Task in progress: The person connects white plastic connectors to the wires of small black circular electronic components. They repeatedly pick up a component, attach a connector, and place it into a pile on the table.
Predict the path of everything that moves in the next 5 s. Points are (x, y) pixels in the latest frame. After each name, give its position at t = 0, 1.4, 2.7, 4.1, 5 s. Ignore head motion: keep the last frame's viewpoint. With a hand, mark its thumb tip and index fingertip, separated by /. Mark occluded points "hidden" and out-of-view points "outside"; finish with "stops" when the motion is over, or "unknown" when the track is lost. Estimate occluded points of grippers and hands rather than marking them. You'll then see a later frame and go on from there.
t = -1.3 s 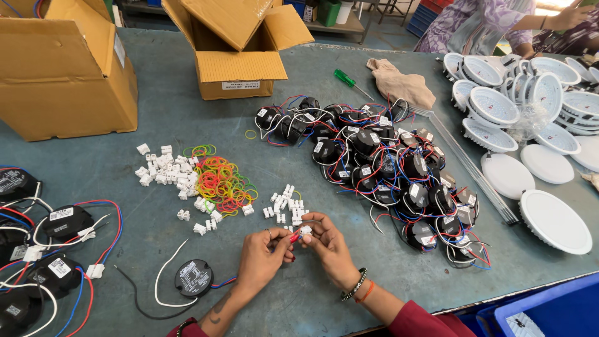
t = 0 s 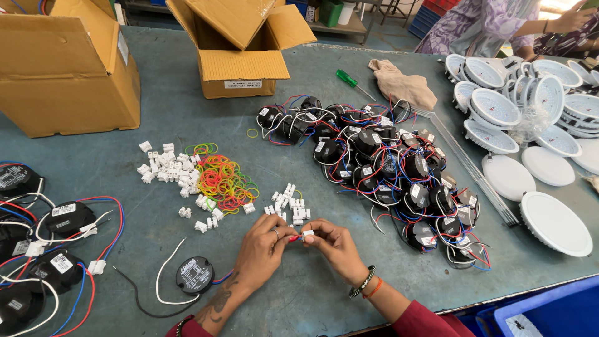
black round component with wires: (327, 152) (327, 152) (310, 223) (203, 269) (203, 269)
white plastic connector: (307, 234) (70, 119) hidden hidden (16, 133)
left hand: (288, 238)/(294, 233) (122, 202)/(114, 172) (314, 233)/(312, 209) (287, 240)/(290, 241) (290, 238)/(291, 238)
right hand: (308, 238)/(303, 233) (336, 246)/(326, 238) (327, 217)/(325, 212) (312, 234)/(309, 228) (313, 235)/(305, 233)

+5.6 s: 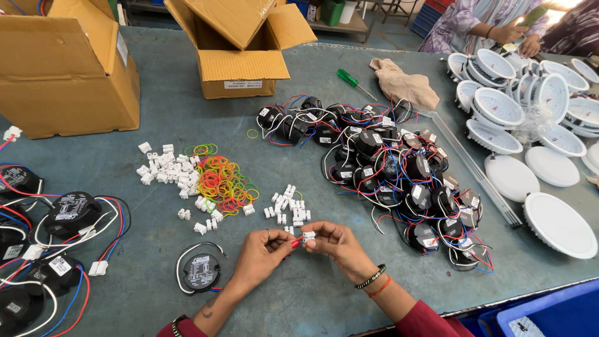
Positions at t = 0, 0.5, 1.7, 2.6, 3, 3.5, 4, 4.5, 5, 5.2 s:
black round component with wires: (201, 271) (201, 271) (201, 271) (201, 271) (201, 271) (201, 271) (194, 274) (107, 255) (56, 272) (56, 272)
white plastic connector: (308, 237) (309, 235) (308, 236) (309, 237) (309, 240) (309, 238) (255, 255) (119, 279) (68, 304) (68, 304)
left hand: (293, 243)/(295, 244) (295, 243)/(297, 244) (294, 244)/(297, 246) (286, 240)/(292, 235) (288, 245)/(292, 240) (291, 245)/(295, 241) (254, 270)/(250, 244) (116, 257)/(105, 243) (242, 216)/(248, 195) (324, 200)/(331, 185)
right hand: (310, 243)/(303, 230) (307, 240)/(305, 230) (303, 243)/(303, 232) (311, 240)/(305, 234) (310, 244)/(304, 237) (307, 243)/(302, 240) (321, 235)/(309, 228) (311, 253)/(302, 251) (316, 272)/(307, 245) (315, 275)/(305, 248)

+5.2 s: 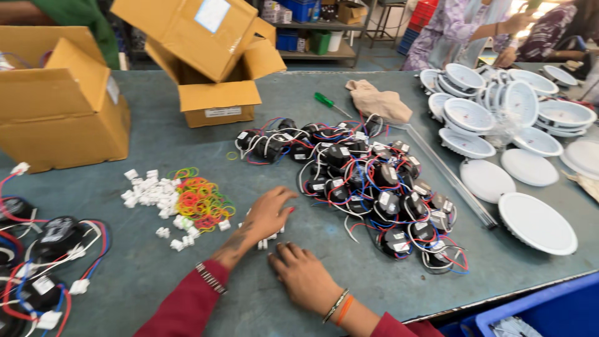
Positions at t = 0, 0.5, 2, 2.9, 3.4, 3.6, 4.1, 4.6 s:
black round component with wires: (337, 189) (331, 187) (174, 284) stops
left hand: (290, 210)/(295, 195) (331, 193)/(320, 179) (263, 257)/(265, 255) (260, 244)/(264, 243) (261, 249)/(263, 245) stops
right hand: (281, 281)/(271, 256) (290, 282)/(284, 273) (273, 254)/(276, 259) (280, 242)/(274, 237) (280, 246)/(275, 237) (278, 248)/(274, 237) (281, 244)/(278, 233) (274, 248)/(272, 235)

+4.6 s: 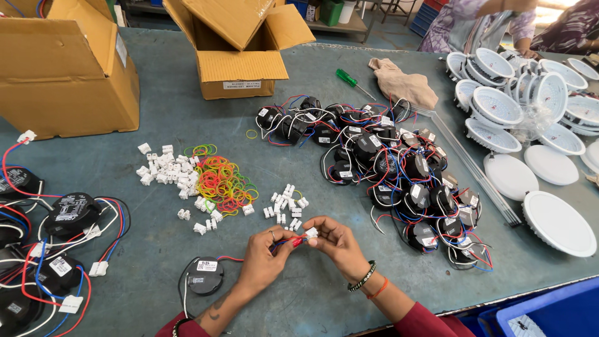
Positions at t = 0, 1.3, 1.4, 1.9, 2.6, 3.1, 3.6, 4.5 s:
black round component with wires: (204, 275) (204, 275) (204, 275) (204, 275) (204, 275) (204, 275) (201, 274) (18, 230)
white plastic connector: (312, 233) (310, 240) (309, 241) (312, 235) (311, 236) (309, 233) (204, 316) (77, 256)
left hand: (294, 242)/(297, 239) (293, 242)/(298, 236) (292, 241)/(299, 234) (289, 239)/(295, 231) (291, 238)/(293, 236) (291, 236)/(293, 232) (220, 290)/(228, 260) (251, 189)/(258, 170)
right hand: (309, 242)/(306, 227) (312, 236)/(307, 238) (313, 235)/(306, 236) (314, 238)/(307, 231) (310, 240)/(305, 235) (308, 236)/(303, 229) (312, 240)/(305, 233) (302, 266)/(286, 245)

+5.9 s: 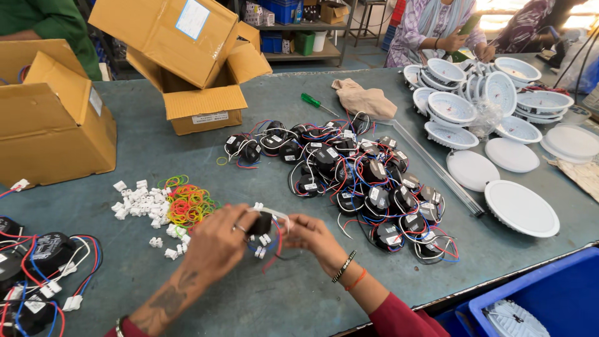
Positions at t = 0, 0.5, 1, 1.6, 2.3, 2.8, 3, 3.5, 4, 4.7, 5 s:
black round component with wires: (259, 223) (182, 271) (148, 312) (136, 315) (156, 300) stops
white plastic connector: hidden (265, 240) (265, 240) (265, 240) (265, 240) (265, 240) (265, 239) (271, 254) (274, 253) (273, 260) (273, 259)
left hand: (242, 233)/(255, 210) (179, 270)/(174, 243) (152, 306)/(147, 288) (193, 285)/(182, 270) (240, 297)/(242, 292) (252, 261)/(258, 256) (249, 257)/(256, 252) (243, 256)/(247, 251) (250, 258)/(251, 254) (254, 261)/(260, 258) (256, 263)/(261, 260)
right hand: (289, 225)/(281, 222) (284, 271)/(273, 270) (276, 274)/(270, 274) (268, 285)/(265, 284) (248, 305)/(242, 289) (271, 248)/(267, 246) (270, 244)/(263, 232) (269, 255)/(263, 244) (271, 254)/(265, 249) (267, 260)/(265, 257) (268, 257)/(265, 256)

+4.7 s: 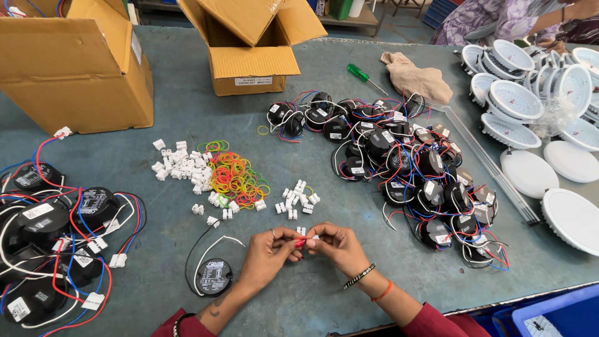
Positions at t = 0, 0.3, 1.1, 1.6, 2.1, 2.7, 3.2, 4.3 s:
left hand: (296, 241)/(302, 239) (298, 243)/(302, 241) (293, 240)/(295, 239) (296, 243)/(294, 241) (294, 238)/(296, 233) (284, 241)/(303, 216) (291, 240)/(296, 233) (292, 242)/(294, 239)
right hand: (311, 242)/(308, 238) (312, 240)/(308, 238) (316, 242)/(308, 230) (310, 245)/(306, 220) (310, 240)/(307, 230) (316, 236)/(309, 228) (314, 239)/(308, 232) (307, 244)/(303, 236)

